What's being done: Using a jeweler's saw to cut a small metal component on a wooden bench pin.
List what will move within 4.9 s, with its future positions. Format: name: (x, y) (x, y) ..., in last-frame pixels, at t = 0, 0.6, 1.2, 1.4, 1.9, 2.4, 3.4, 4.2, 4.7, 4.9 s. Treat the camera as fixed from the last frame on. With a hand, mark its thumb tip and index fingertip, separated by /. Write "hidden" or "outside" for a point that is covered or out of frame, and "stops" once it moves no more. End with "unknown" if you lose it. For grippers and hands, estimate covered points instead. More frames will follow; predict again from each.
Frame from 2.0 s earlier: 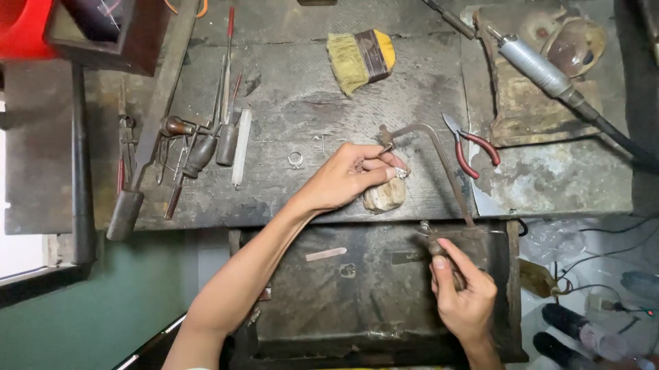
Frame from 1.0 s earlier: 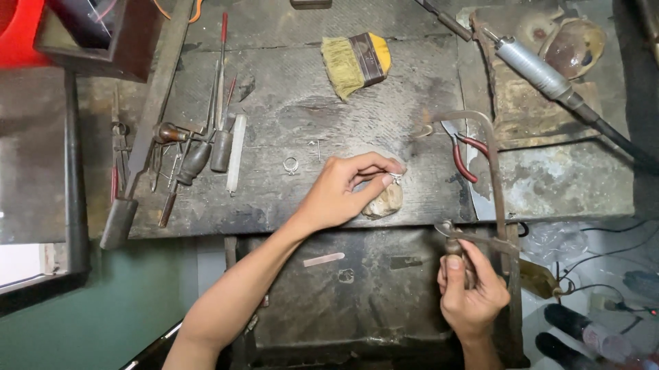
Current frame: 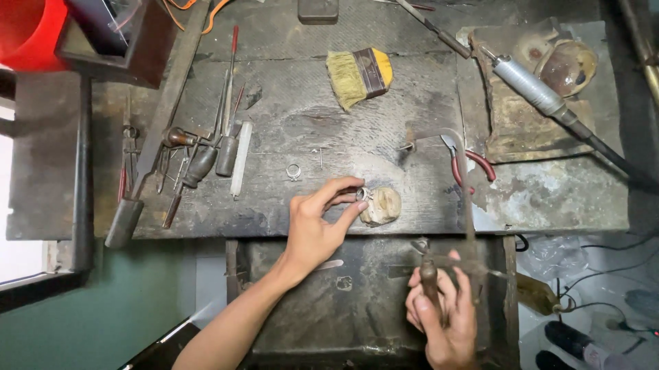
jeweler's saw: (466, 211) (405, 214) (414, 198) (425, 217) (416, 197) (425, 215) (424, 213) (413, 191) (426, 219) (415, 202)
left hand: (365, 204)/(361, 187) (358, 203)/(358, 200) (358, 200)/(355, 206) stops
right hand: (421, 298)/(451, 252) (401, 288)/(405, 267) (407, 277)/(409, 256) (415, 293)/(418, 272) (404, 274)/(405, 251) (411, 293)/(416, 273) (409, 292)/(414, 267) (395, 268)/(398, 242) (408, 296)/(411, 274) (396, 280)/(398, 256)

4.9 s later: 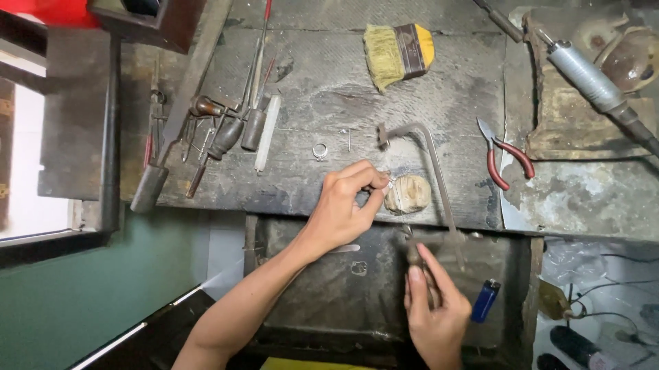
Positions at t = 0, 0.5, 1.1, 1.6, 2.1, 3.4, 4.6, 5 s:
jeweler's saw: (443, 193) (445, 195) (449, 216) (439, 187) (446, 207) (444, 197) (450, 210) (445, 196)
right hand: (415, 271)/(418, 247) (418, 274)/(421, 250) (420, 293)/(425, 270) (409, 266)/(413, 241) (417, 284)/(421, 258) (413, 272)/(416, 247) (424, 288)/(430, 263) (418, 275)/(421, 249)

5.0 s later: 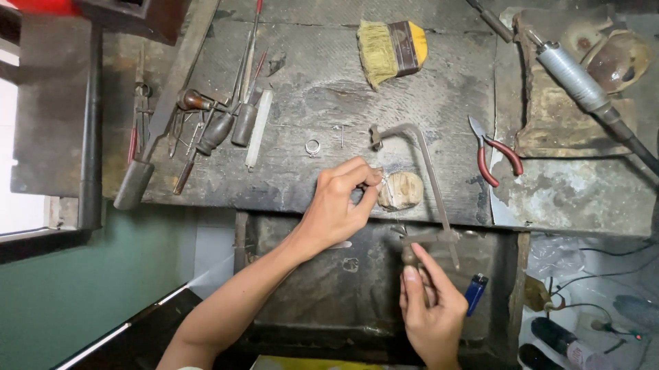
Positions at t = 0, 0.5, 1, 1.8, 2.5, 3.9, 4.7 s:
jeweler's saw: (437, 193) (438, 206) (449, 193) (442, 192) (449, 189) (441, 186) (486, 198)
silver ring with setting: (382, 180) (382, 178) (383, 179) (381, 180) (380, 183) (379, 182) (368, 164)
left hand: (374, 183)/(373, 190) (373, 183)/(373, 191) (378, 185)/(377, 183) (377, 186)/(377, 173) (385, 188)/(384, 171) (386, 186)/(385, 172) (365, 245)/(376, 242)
right hand: (409, 271)/(413, 246) (409, 282)/(416, 256) (415, 266)/(424, 246) (413, 262)/(421, 243) (413, 261)/(421, 239) (411, 261)/(417, 240) (439, 274)/(461, 253)

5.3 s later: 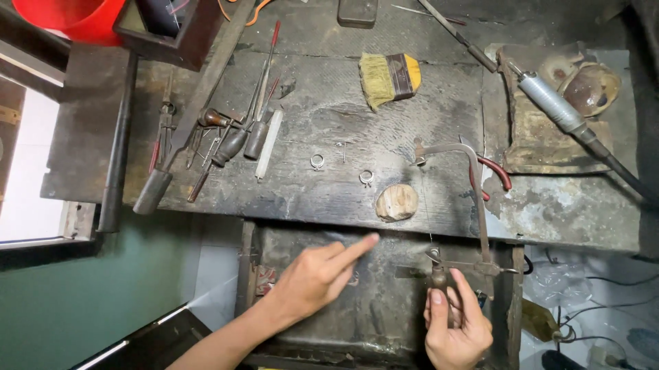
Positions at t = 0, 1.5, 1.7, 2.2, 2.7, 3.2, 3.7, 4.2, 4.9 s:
jeweler's saw: (481, 214) (445, 223) (472, 217) (474, 208) (448, 200) (448, 195) (459, 193) (466, 202) (472, 209)
silver ring with setting: (367, 178) (367, 178) (367, 178) (407, 186) (415, 185) stops
left hand: (351, 263)/(373, 238) (261, 163)/(252, 164) (300, 177)/(293, 162) (405, 186)/(415, 182) (408, 182)/(417, 182) (406, 182)/(417, 180) (407, 181)/(413, 183) stops
right hand: (437, 290)/(455, 272) (424, 296)/(435, 281) (437, 298)/(457, 280) (436, 289)/(469, 255) (434, 263)/(443, 248) (429, 261)/(441, 246) (432, 258)/(442, 243) (435, 270)/(446, 254) (437, 280)/(448, 264)

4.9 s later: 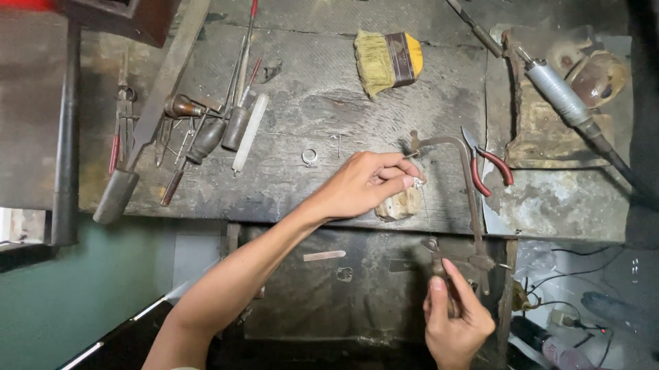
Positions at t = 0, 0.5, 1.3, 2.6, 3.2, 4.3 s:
jeweler's saw: (473, 206) (467, 182) (468, 200) (465, 184) (466, 185) (465, 195)
right hand: (437, 279)/(448, 261) (432, 255)/(440, 236) (432, 275)/(443, 257) (429, 260)/(437, 241) (431, 259)/(440, 240) (435, 268)/(445, 250)

